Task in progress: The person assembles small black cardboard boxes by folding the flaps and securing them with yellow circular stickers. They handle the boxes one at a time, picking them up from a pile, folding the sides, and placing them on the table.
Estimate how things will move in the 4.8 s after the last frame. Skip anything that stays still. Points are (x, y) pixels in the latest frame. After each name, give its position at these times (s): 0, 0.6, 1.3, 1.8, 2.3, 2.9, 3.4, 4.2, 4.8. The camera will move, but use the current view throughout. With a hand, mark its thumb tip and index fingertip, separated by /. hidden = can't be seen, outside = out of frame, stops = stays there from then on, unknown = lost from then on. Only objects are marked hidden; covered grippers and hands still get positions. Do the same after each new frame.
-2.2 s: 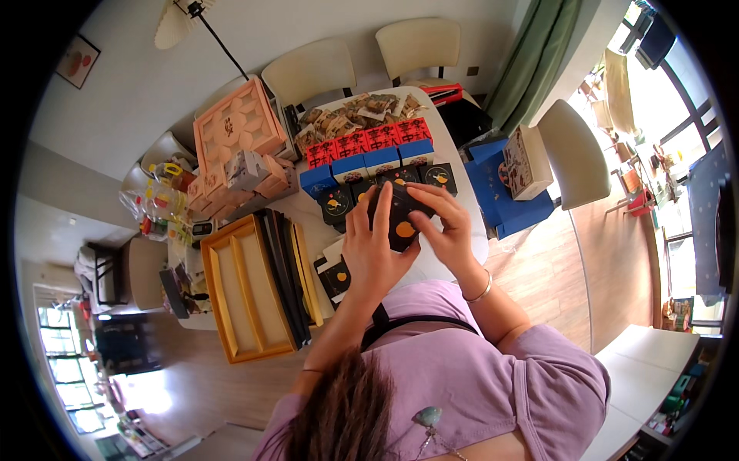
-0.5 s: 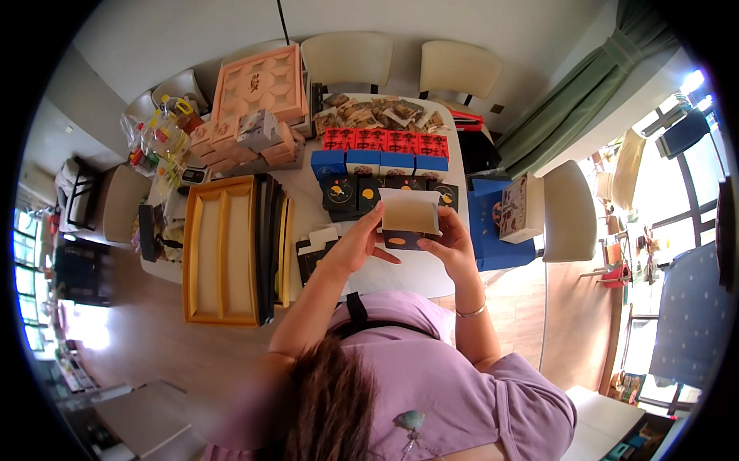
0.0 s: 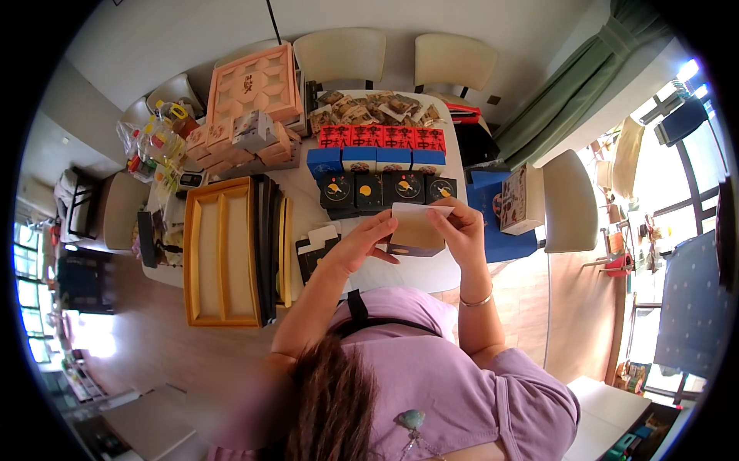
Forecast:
small black cardboard box with yellow moon: (417, 232) (406, 229) (411, 217) (403, 227) (404, 224) (400, 223) (380, 224) (335, 180) (332, 178)
left hand: (393, 216)/(405, 214) (392, 219)/(400, 217) (419, 245)/(393, 194) (405, 243)/(392, 200) (405, 241)/(393, 194) (403, 239)/(392, 189) (392, 239)/(376, 203) (334, 209)/(312, 183) (322, 271)/(313, 265)
right hand: (429, 214)/(428, 210) (429, 212)/(421, 211) (432, 208)/(430, 194) (423, 217)/(417, 202) (418, 218)/(420, 205) (410, 218)/(412, 208) (391, 227)/(396, 216) (362, 187)/(366, 179) (344, 263)/(350, 259)

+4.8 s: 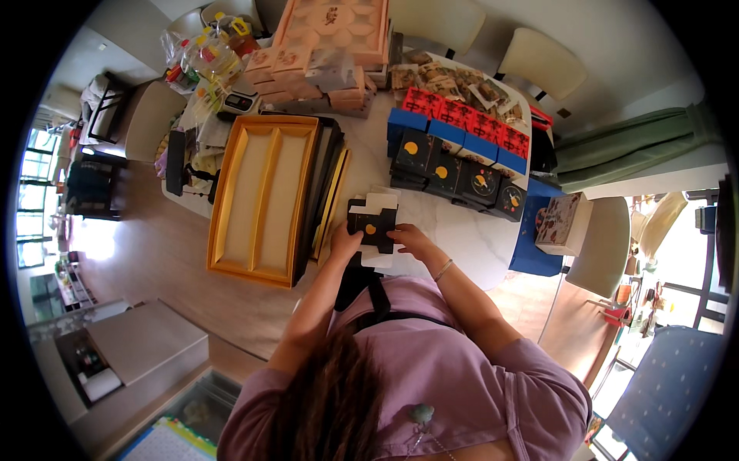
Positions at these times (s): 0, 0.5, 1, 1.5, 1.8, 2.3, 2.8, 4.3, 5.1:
small black cardboard box with yellow moon: (372, 229) (376, 226) (437, 225) (534, 227) (580, 270) (557, 280) (542, 290) (542, 260) (534, 249)
left hand: (361, 232)/(351, 223) (355, 220)/(350, 217) (386, 202)/(422, 201) (483, 204)/(475, 163) (505, 232)/(511, 188) (495, 247)/(497, 208) (489, 243)/(499, 217) (489, 251)/(497, 187) (485, 244)/(502, 180)
right hand: (388, 233)/(392, 228) (394, 226)/(394, 216) (442, 227)/(464, 190) (499, 219)/(524, 178) (546, 252)/(550, 204) (538, 226)/(535, 226) (526, 225)/(521, 214) (534, 223)/(516, 202) (519, 217)/(520, 211)

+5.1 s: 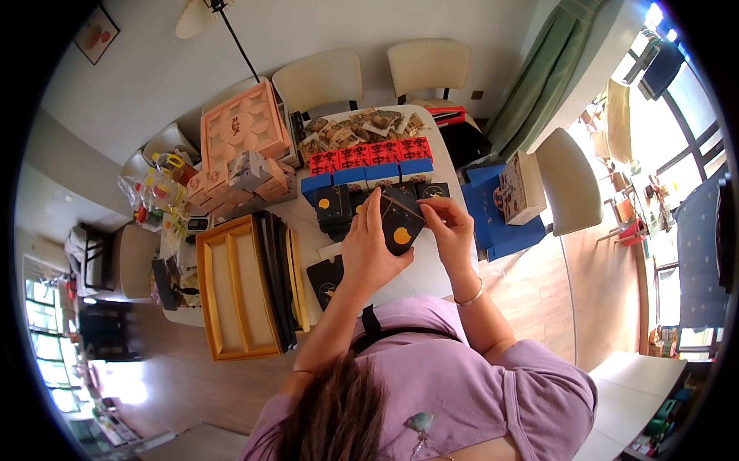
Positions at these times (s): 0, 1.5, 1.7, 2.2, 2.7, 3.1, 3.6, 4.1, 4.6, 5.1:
small black cardboard box with yellow moon: (400, 224) (406, 239) (412, 207) (402, 223) (404, 240) (407, 235) (407, 237) (391, 248) (395, 245) (401, 249)
left hand: (407, 247)/(378, 188) (400, 261)/(412, 217) (403, 238)/(363, 189) (379, 221)/(391, 209) (391, 230)/(396, 227) (412, 249)/(381, 207) (415, 265)/(391, 220) (408, 268)/(379, 223) (405, 267)/(374, 215) (410, 270)/(385, 218)
right hand: (424, 208)/(423, 202) (411, 234)/(418, 207) (430, 219)/(442, 185) (419, 241)/(421, 215) (425, 232)/(417, 221) (428, 219)/(419, 218) (427, 228)/(419, 218) (404, 247)/(395, 221) (416, 236)/(412, 226) (417, 241)/(420, 242)

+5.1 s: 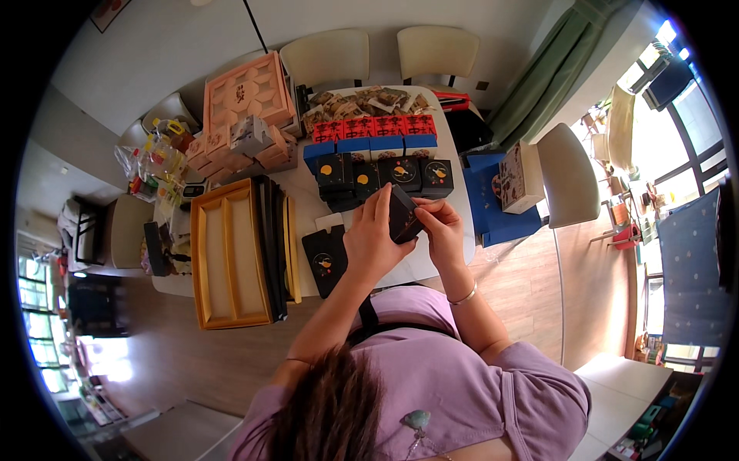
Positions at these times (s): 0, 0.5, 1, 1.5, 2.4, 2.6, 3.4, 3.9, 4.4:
small black cardboard box with yellow moon: (403, 216) (400, 219) (402, 219) (392, 213) (371, 169) stops
small black cardboard box with yellow moon: (324, 260) (324, 260) (324, 260) (324, 260) (324, 260) (324, 260) (308, 256) (322, 210) (357, 220)
left hand: (411, 239)/(389, 184) (406, 239)/(397, 188) (407, 239)/(405, 189) (409, 231)/(394, 192) (320, 197)/(316, 188) (320, 242)/(300, 235) (314, 267)/(308, 265) (335, 227)/(343, 222) (346, 222)/(344, 208)
right hand: (419, 211)/(423, 211) (413, 213)/(415, 209) (411, 210)/(414, 206) (400, 219)/(406, 198) (392, 191)/(387, 155) (391, 193)/(391, 162) (352, 255)/(353, 252) (357, 259)/(347, 240) (381, 241)/(398, 191)

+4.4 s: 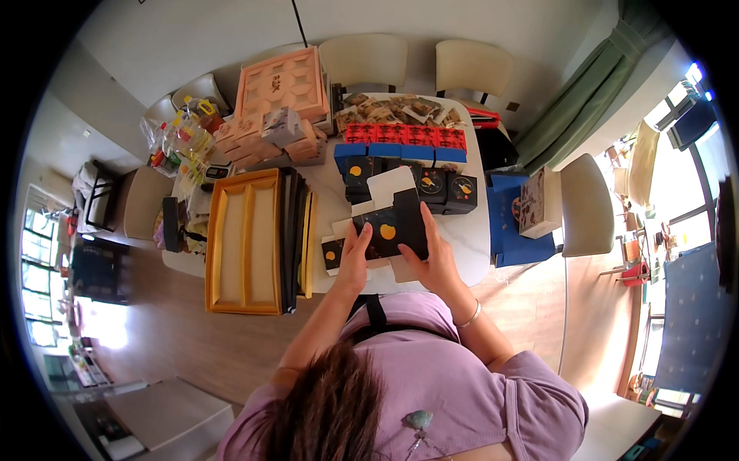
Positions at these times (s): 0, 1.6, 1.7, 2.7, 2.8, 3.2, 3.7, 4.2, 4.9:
small black cardboard box with yellow moon: (390, 225) (425, 213) (426, 213) (432, 230) (431, 229) (438, 226) (433, 228) (427, 233) (435, 223)
left hand: (370, 225)/(369, 211) (427, 246)/(399, 192) (429, 250)/(398, 192) (419, 260)/(414, 212) (418, 259)/(411, 208) (425, 257)/(412, 193) (420, 256)/(407, 195) (419, 256)/(416, 207) (415, 251)/(409, 196)
right hand: (402, 248)/(426, 201) (435, 224)/(442, 204) (434, 223)/(441, 204) (440, 225)/(430, 210) (440, 227)/(430, 208) (449, 221)/(443, 205) (438, 227)/(436, 209) (422, 240)/(426, 216) (439, 239)/(451, 201)

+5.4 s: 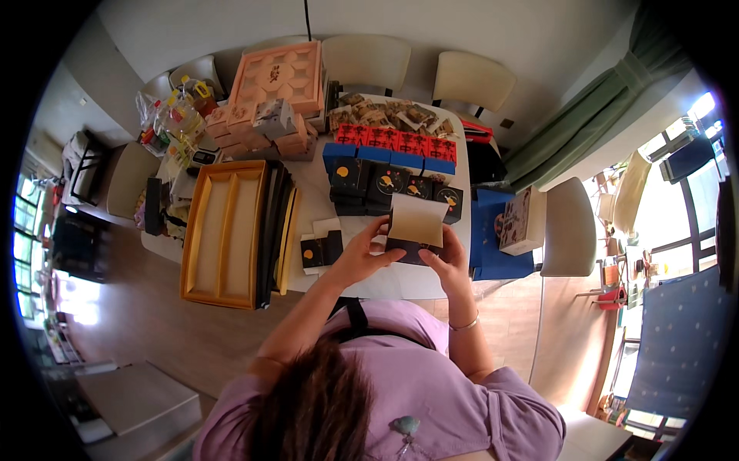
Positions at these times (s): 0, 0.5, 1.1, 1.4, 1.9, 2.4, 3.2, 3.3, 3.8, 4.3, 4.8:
small black cardboard box with yellow moon: (415, 233) (402, 249) (400, 239) (397, 247) (384, 238) (393, 239) (391, 253) (391, 253) (390, 248) (400, 224) (428, 194)
left hand: (400, 250)/(397, 218) (387, 239)/(395, 238) (402, 266)/(393, 222) (398, 268)/(391, 226) (391, 263)/(374, 204) (396, 263)/(386, 209) (391, 273)/(397, 220) (394, 272)/(395, 220) (401, 265)/(392, 225) (367, 218)/(390, 220) (325, 260)/(299, 245)
right hand: (418, 254)/(427, 226) (419, 250)/(411, 242) (420, 238)/(411, 234) (411, 243)/(410, 228) (406, 239)/(399, 224) (414, 239)/(415, 237) (402, 240)/(404, 232) (398, 242)/(403, 229) (395, 252)/(401, 231) (399, 252)/(425, 200) (431, 215)/(439, 177)

